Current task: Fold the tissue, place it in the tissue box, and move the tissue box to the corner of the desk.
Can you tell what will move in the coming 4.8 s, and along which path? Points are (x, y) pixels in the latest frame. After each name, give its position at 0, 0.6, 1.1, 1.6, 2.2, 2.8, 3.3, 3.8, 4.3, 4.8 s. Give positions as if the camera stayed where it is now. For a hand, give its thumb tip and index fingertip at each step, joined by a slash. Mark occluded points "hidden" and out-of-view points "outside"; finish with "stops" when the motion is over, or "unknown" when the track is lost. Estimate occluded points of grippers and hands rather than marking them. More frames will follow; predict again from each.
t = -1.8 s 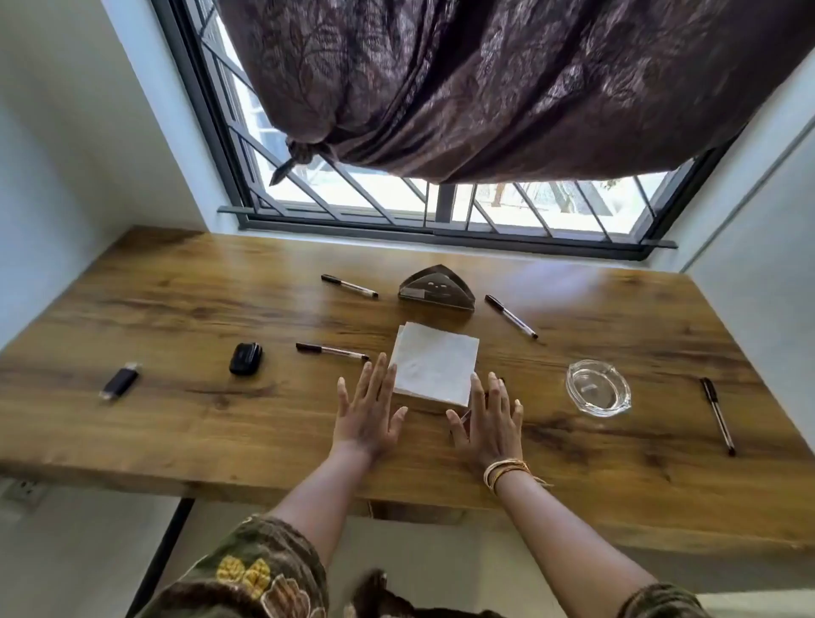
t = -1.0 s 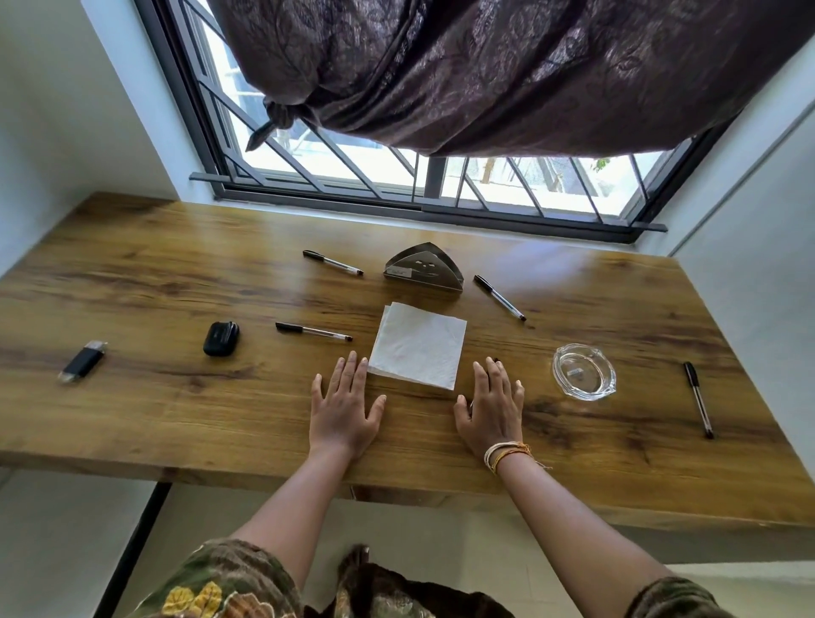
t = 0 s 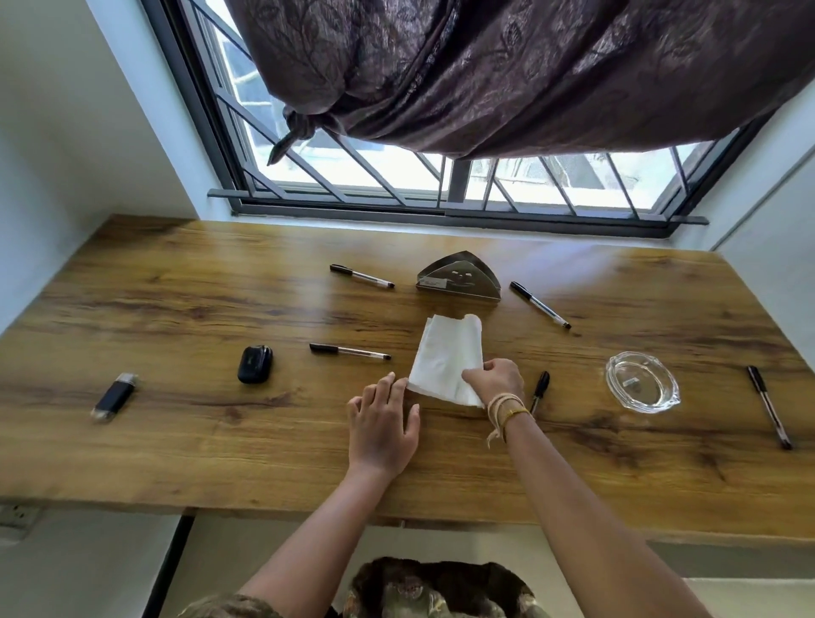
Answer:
white paper tissues: (448, 359) (463, 360) (453, 381) (453, 376) (469, 374) (441, 350) (449, 346) (473, 300) (472, 232) (464, 253)
left hand: (415, 407)/(402, 381) (436, 355)/(419, 366) (438, 373)/(422, 374) (445, 354)/(414, 346) (449, 373)/(445, 371) (427, 343)/(450, 359) (434, 332)/(449, 346) (456, 293)/(448, 287) (445, 233)/(437, 227) (434, 262)/(429, 262)
right hand: (465, 375)/(476, 377) (473, 377)/(469, 365) (483, 388)/(478, 378) (481, 385)/(478, 373) (494, 376)/(488, 362) (453, 371)/(444, 354) (466, 361)/(455, 344) (485, 305)/(485, 300) (497, 238)/(494, 226) (496, 258)/(490, 252)

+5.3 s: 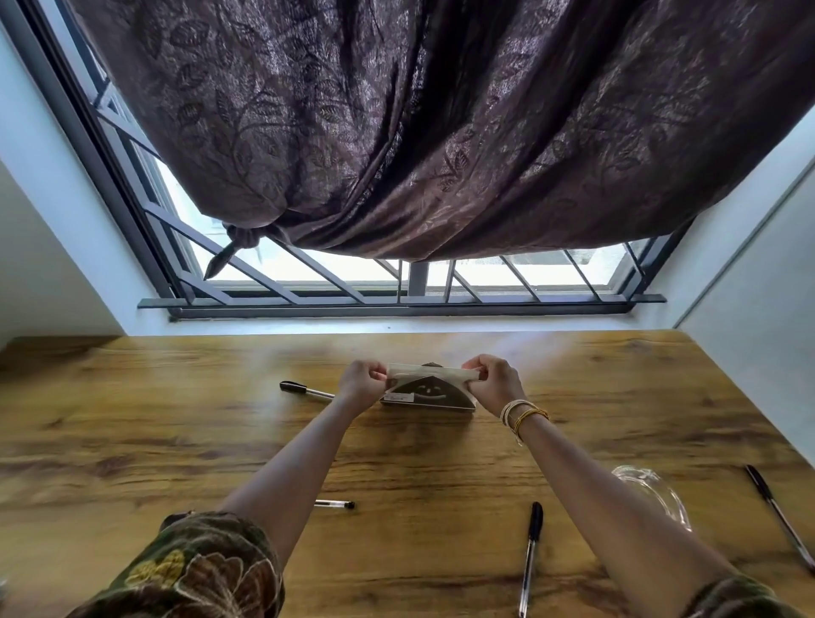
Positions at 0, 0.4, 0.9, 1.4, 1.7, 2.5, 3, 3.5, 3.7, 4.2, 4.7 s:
white paper tissues: (430, 375) (431, 376) (429, 374) (392, 374) (320, 390) (4, 409) outside outside outside outside outside
metal smiley-face tissue holder: (429, 392) (430, 391) (428, 388) (389, 395) (317, 414) (16, 426) outside outside outside outside outside
left hand: (390, 384)/(390, 383) (396, 401)/(396, 380) (404, 389)/(398, 380) (364, 404)/(356, 386) (298, 428)/(286, 409) outside outside outside outside outside (108, 517)/(71, 496)
right hand: (469, 384)/(468, 370) (459, 406)/(466, 381) (450, 400)/(458, 383) (413, 405)/(420, 385) (350, 410)/(359, 388) (79, 439)/(63, 418) outside (4, 423)/outside (22, 419)/(2, 410) (85, 436)/(62, 428) (180, 498)/(151, 499)

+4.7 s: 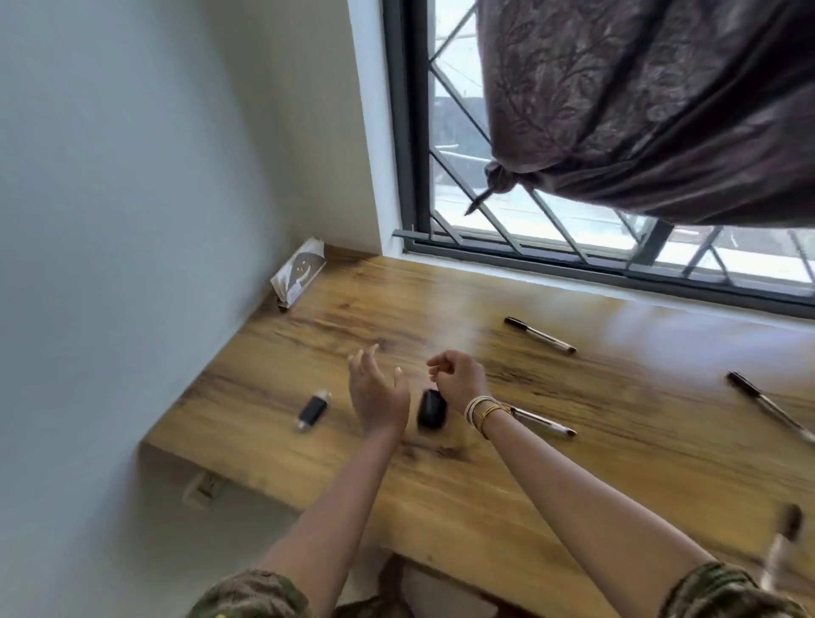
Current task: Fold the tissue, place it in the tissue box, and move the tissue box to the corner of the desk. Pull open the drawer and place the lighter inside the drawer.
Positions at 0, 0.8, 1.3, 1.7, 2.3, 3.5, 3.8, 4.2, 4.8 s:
left hand: (399, 374)/(377, 352) outside/(547, 568) outside/(634, 612) outside/(662, 584) outside/(664, 584) outside outside outside outside
right hand: (444, 377)/(426, 371) outside/(620, 604) outside outside outside outside outside outside outside

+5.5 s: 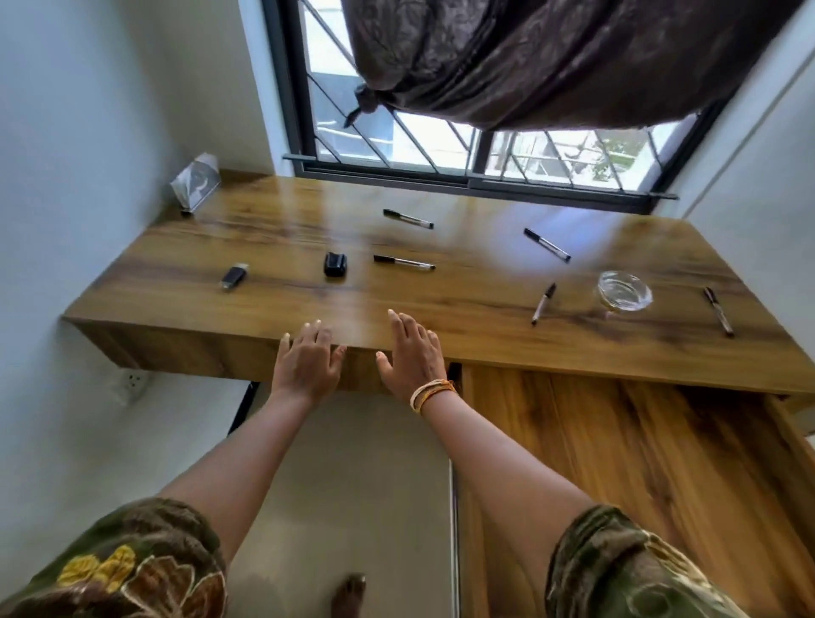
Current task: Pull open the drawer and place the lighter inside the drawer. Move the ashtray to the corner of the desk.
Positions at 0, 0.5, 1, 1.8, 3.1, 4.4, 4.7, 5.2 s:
black lighter with silver ends: (234, 275) (234, 275) (244, 270) (493, 332) (701, 420) stops
left hand: (335, 344)/(322, 327) (232, 294)/(216, 285) (255, 274)/(251, 280) (477, 332)/(465, 317) (614, 416)/(619, 354) (526, 350)/(528, 334) (495, 316)/(493, 297) (494, 311)/(495, 291)
right hand: (373, 354)/(386, 311) (289, 299)/(290, 294) (286, 306)/(288, 296) (502, 319)/(495, 324) (700, 430)/(713, 419) (585, 367)/(580, 367) (577, 308)/(593, 313) (618, 288)/(611, 305)

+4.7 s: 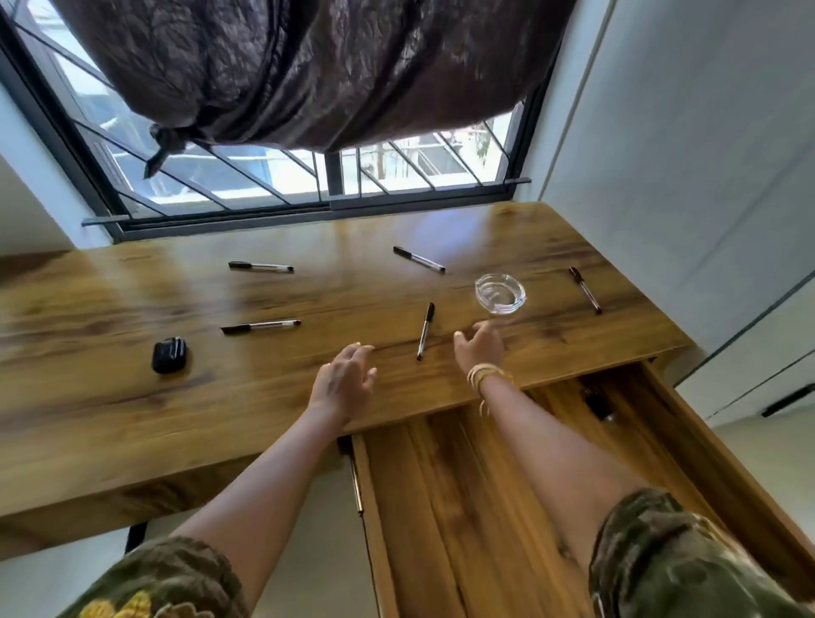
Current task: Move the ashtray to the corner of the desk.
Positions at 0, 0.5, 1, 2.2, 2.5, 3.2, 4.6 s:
clear glass ashtray: (499, 293) (500, 292) (499, 296) (254, 305) (133, 321) outside outside
left hand: (373, 370)/(368, 346) (374, 359)/(372, 333) (372, 358)/(370, 334) (237, 308)/(239, 300) (92, 328)/(100, 322) outside outside
right hand: (457, 335)/(474, 333) (493, 295)/(493, 312) (492, 306)/(487, 317) (264, 301)/(266, 295) (158, 300)/(152, 312) (8, 347)/outside (24, 362)/(9, 369)

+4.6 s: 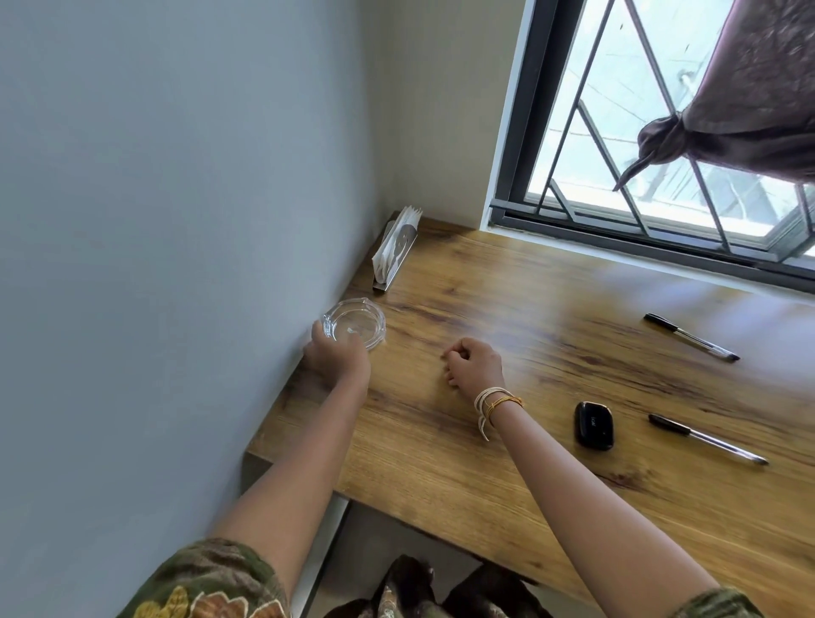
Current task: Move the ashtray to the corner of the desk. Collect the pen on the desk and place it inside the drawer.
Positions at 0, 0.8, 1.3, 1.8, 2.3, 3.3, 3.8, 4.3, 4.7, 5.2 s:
clear pen with black cap: (708, 440) (708, 440) (698, 438) (690, 422) (637, 342) (715, 384) (775, 419) (782, 401) (769, 395) (783, 419)
clear pen with black cap: (690, 336) (690, 336) (690, 336) (690, 336) (685, 333) (715, 384) (775, 419) (780, 401) (767, 395) (781, 419)
clear pen with black cap: outside outside outside outside outside outside outside outside outside (809, 419)
left hand: (351, 338)/(327, 324) (493, 391)/(486, 344) (622, 408)/(634, 381) (694, 405)/(689, 407) (643, 327)/(641, 329) (723, 373)/(731, 375) (803, 417)/(796, 408) (809, 397)/(795, 389) (799, 393)/(781, 385) (811, 414)/(800, 411)
right hand: (455, 358)/(443, 359) (579, 399)/(564, 384) (718, 463)/(712, 452) (695, 441)/(682, 434) (701, 349)/(709, 330) (720, 401)/(729, 399) outside outside outside (805, 418)/(813, 419)

